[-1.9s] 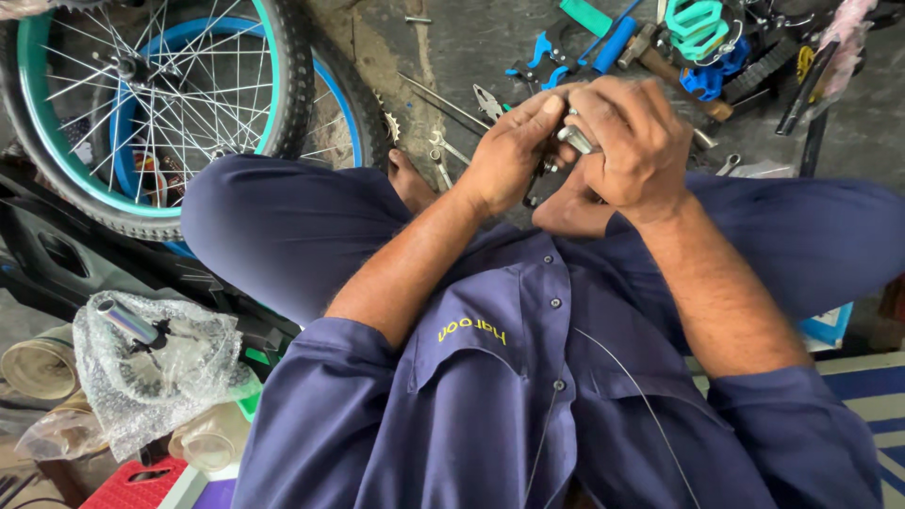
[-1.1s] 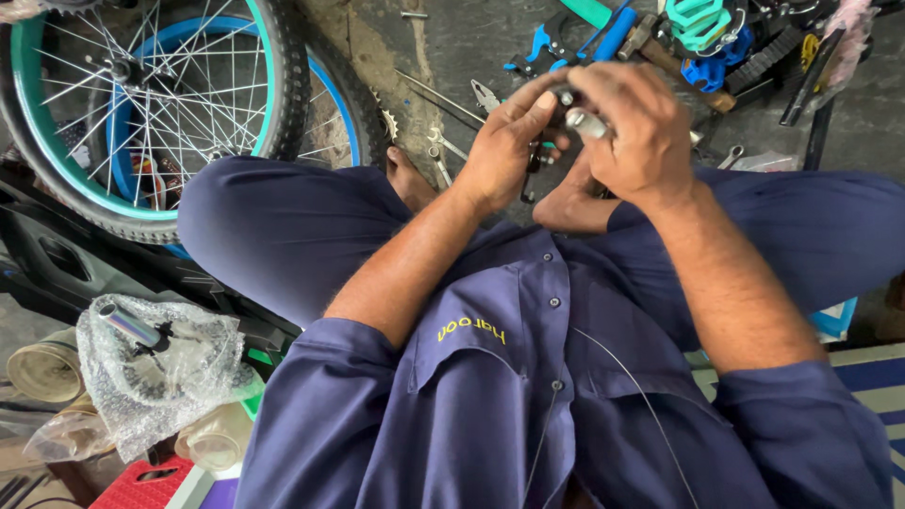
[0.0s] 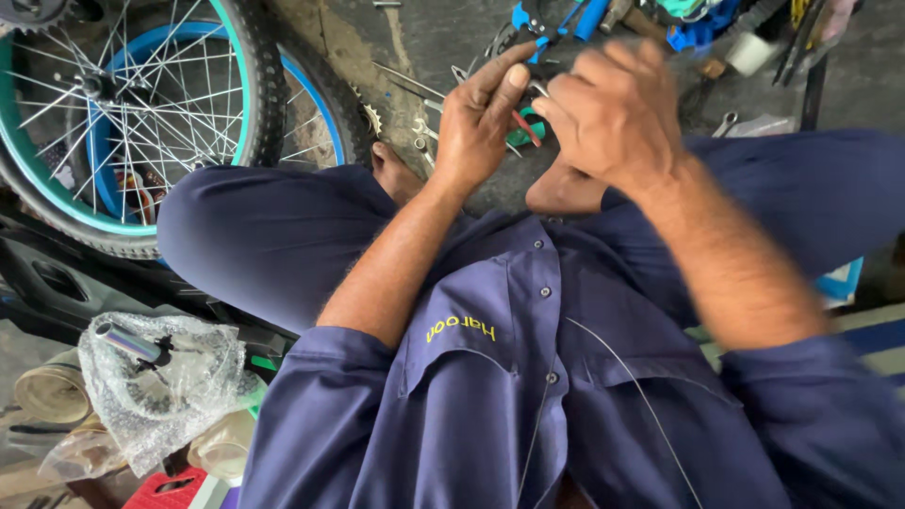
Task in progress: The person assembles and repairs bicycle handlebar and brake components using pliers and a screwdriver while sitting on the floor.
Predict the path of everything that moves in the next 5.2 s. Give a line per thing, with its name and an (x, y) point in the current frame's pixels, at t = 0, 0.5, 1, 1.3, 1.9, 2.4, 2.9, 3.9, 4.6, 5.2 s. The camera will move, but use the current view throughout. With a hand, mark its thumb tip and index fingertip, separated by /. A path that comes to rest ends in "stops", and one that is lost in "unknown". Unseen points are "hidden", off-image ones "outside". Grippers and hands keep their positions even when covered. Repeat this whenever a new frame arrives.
silver socket wrench: (636, 73) (657, 43) (657, 54) (566, 149) hidden hidden hidden (606, 119) (578, 119) (566, 110)
black brake caliper: (520, 99) (524, 106) (530, 114) (535, 114) (537, 110) (528, 114) (531, 120) (509, 132) (530, 87) (520, 119)
left hand: (523, 73)/(535, 49) (524, 78)/(527, 57) (533, 85)/(535, 66) (534, 81)/(538, 64) (541, 82)/(542, 65) (530, 79)/(533, 65) (536, 91)/(535, 80) (519, 69)/(522, 37) (512, 71)/(539, 68) (508, 69)/(529, 104)
right hand: (538, 103)/(560, 104) (537, 108)/(569, 113) (539, 112)/(567, 115) (541, 111)/(540, 130) (544, 108)/(553, 131) (539, 104)/(536, 125) (538, 107)/(552, 126) (579, 91)/(572, 94) (538, 104)/(540, 97) (573, 100)/(577, 102)

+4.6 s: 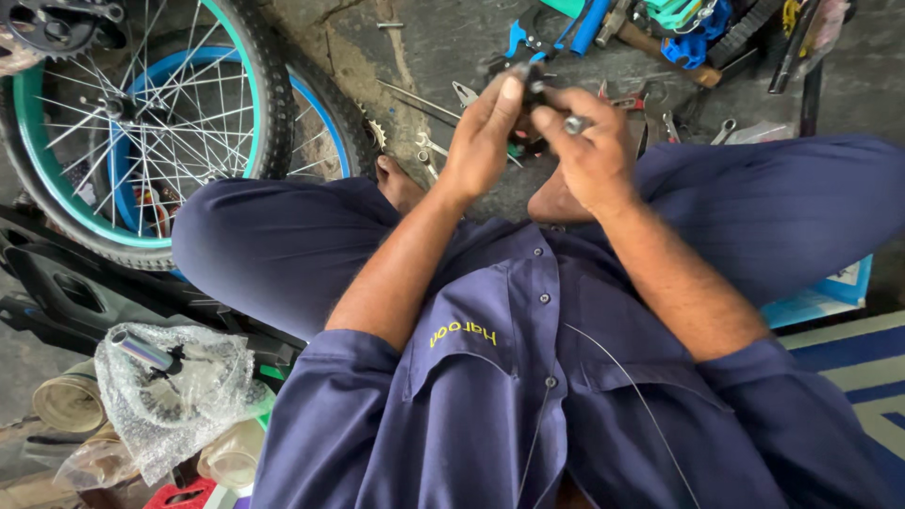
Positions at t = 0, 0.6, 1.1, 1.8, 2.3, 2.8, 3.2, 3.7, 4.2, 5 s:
silver socket wrench: (577, 127) (565, 118) (552, 143) (632, 174) (599, 167) (581, 151) (575, 142) (650, 122) (641, 121) (619, 107)
black brake caliper: (529, 96) (520, 128) (525, 147) (530, 168) (539, 161) (532, 144) (529, 143) (515, 127) (519, 129) (529, 120)
left hand: (511, 82)/(538, 78) (508, 79)/(529, 113) (529, 109)/(531, 135) (540, 130)/(546, 184) (532, 121)/(554, 154) (530, 111)/(558, 110) (529, 106)/(555, 102) (513, 92)/(534, 83) (528, 103)/(535, 93) (534, 99)/(534, 87)
right hand: (537, 113)/(539, 106) (571, 109)/(575, 111) (542, 144)/(539, 162) (553, 164)/(558, 164) (561, 154)/(566, 131) (551, 140)/(564, 112) (545, 135)/(561, 109) (565, 132)/(585, 131) (534, 142)/(557, 139) (536, 129)/(556, 127)

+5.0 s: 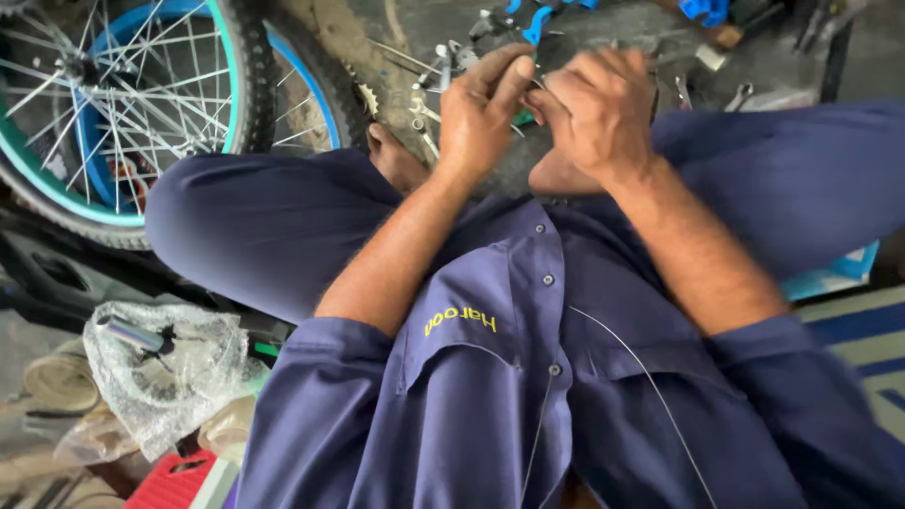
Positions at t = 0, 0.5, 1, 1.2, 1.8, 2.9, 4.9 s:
silver socket wrench: (622, 68) (656, 27) (634, 59) (662, 25) (668, 33) (657, 51) (684, 9)
black brake caliper: (523, 85) (530, 84) (532, 81) (524, 82) (531, 94) (537, 97) outside
blue and black brake lever: (536, 25) (536, 25) (536, 25) (536, 25) (536, 25) (536, 25) (566, 26)
left hand: (528, 62)/(528, 48) (531, 61)/(532, 45) (529, 58)/(538, 40) (526, 59)/(536, 43) (536, 67)/(536, 48) (540, 76)/(539, 62) (499, 13)/(489, 12)
right hand: (531, 96)/(552, 93) (542, 87)/(561, 89) (546, 89)/(567, 89) (543, 87)/(563, 92) (549, 93)/(565, 98) (552, 108)/(576, 110) (568, 22)/outside

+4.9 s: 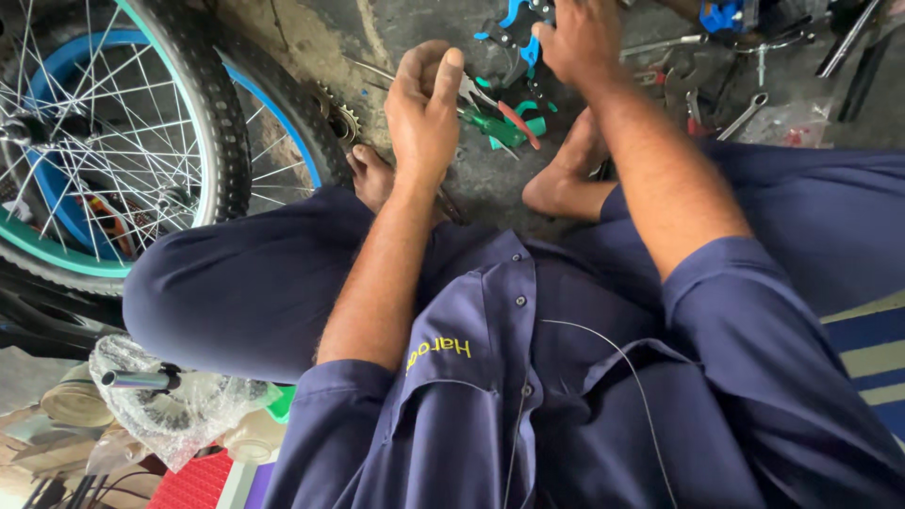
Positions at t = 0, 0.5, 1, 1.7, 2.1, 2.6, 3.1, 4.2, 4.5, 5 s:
blue and black brake lever: (506, 21) (472, 43) (480, 78) (486, 56) (485, 58) (484, 60) (484, 63) (480, 45) (413, 41) (423, 53)
blue and black brake lever: (533, 45) (516, 44) (517, 28) (519, 2) (528, 12) (528, 11) (552, 9) hidden hidden hidden
left hand: (454, 55)/(446, 47) (458, 51)/(442, 40) (450, 39)/(455, 55) (437, 38)/(445, 15) (499, 70)/(475, 46) (508, 78)/(500, 52) (518, 85)/(489, 24) (464, 29)/(460, 21) (420, 44)/(403, 47) (422, 67)/(399, 62)
right hand: (540, 27)/outside (527, 31)/(524, 8) outside/(582, 3) (518, 11)/(515, 8) outside/(556, 8) outside/(558, 7) outside/(562, 6) (616, 4)/(608, 9) (537, 78)/(548, 64) (523, 52)/(547, 50)

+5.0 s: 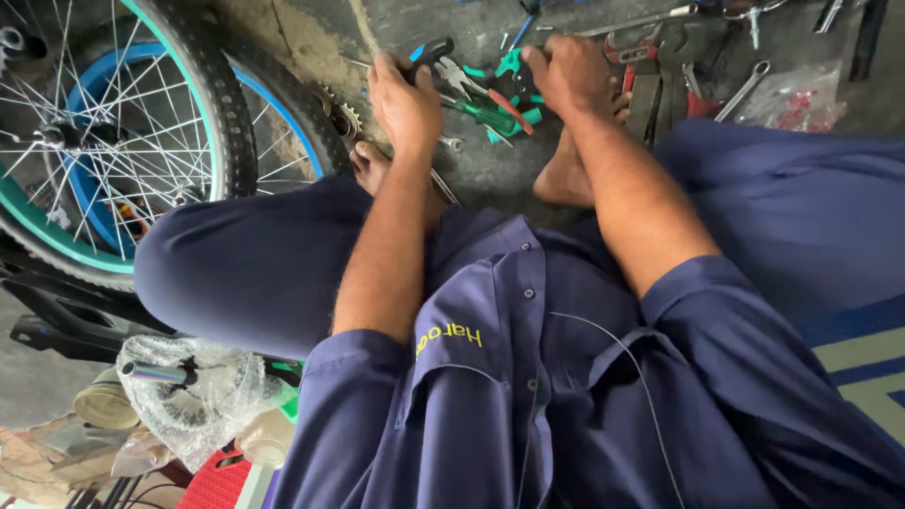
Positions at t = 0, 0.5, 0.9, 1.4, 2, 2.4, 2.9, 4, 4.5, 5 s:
blue and black brake lever: (424, 55) (379, 74) (371, 88) stops
teal and black brake lever: (529, 96) (529, 96) (529, 96) (529, 96) (529, 96) (529, 96) (504, 96) (501, 82) (573, 13) (554, 43)
teal and black brake lever: (506, 65) (506, 65) (506, 65) (506, 65) (506, 65) (506, 65) (506, 65) (507, 4) (458, 44) (495, 47)
left hand: (423, 69)/(401, 65) (444, 64)/(422, 56) (448, 63)/(433, 58) (433, 59)/(424, 58) (440, 64)/(428, 63) (437, 59)/(423, 56) (440, 56)/(425, 52) (489, 61)/(475, 18) (444, 47)/(418, 10) (504, 104)/(507, 66)
right hand: (522, 53)/(546, 51) outside outside (518, 5)/(523, 4) (524, 34)/(536, 42) (502, 79)/(516, 79) (495, 89)/(503, 90) outside/(552, 9) outside (541, 61)/(551, 63)

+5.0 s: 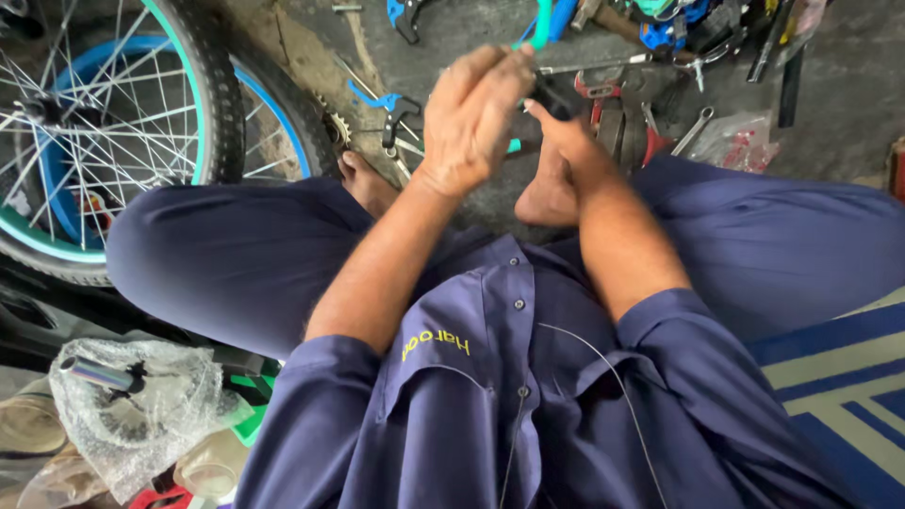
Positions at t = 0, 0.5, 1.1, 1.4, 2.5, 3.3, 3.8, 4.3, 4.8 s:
teal and black brake lever: (549, 78) (518, 91) stops
teal and black brake lever: (506, 64) (466, 42) (473, 54) (475, 54) (468, 53) (549, 82) (539, 64) (431, 62) (432, 73)
left hand: (515, 108)/(523, 72) (480, 62)/(446, 15) (481, 73)/(455, 32) (483, 78)/(459, 32) (474, 73)/(454, 30) (528, 123)/(527, 97) (531, 95)/(539, 44) (433, 80)/(414, 41) (430, 84)/(413, 55)
right hand: (531, 99)/(540, 102) (546, 68)/(545, 65) (493, 65)/(498, 55) (491, 60)/(502, 53) (468, 78)/(448, 67) (568, 44)/(566, 36) (562, 55)/(539, 65) (501, 112)/(501, 102) (547, 80)/(549, 70)

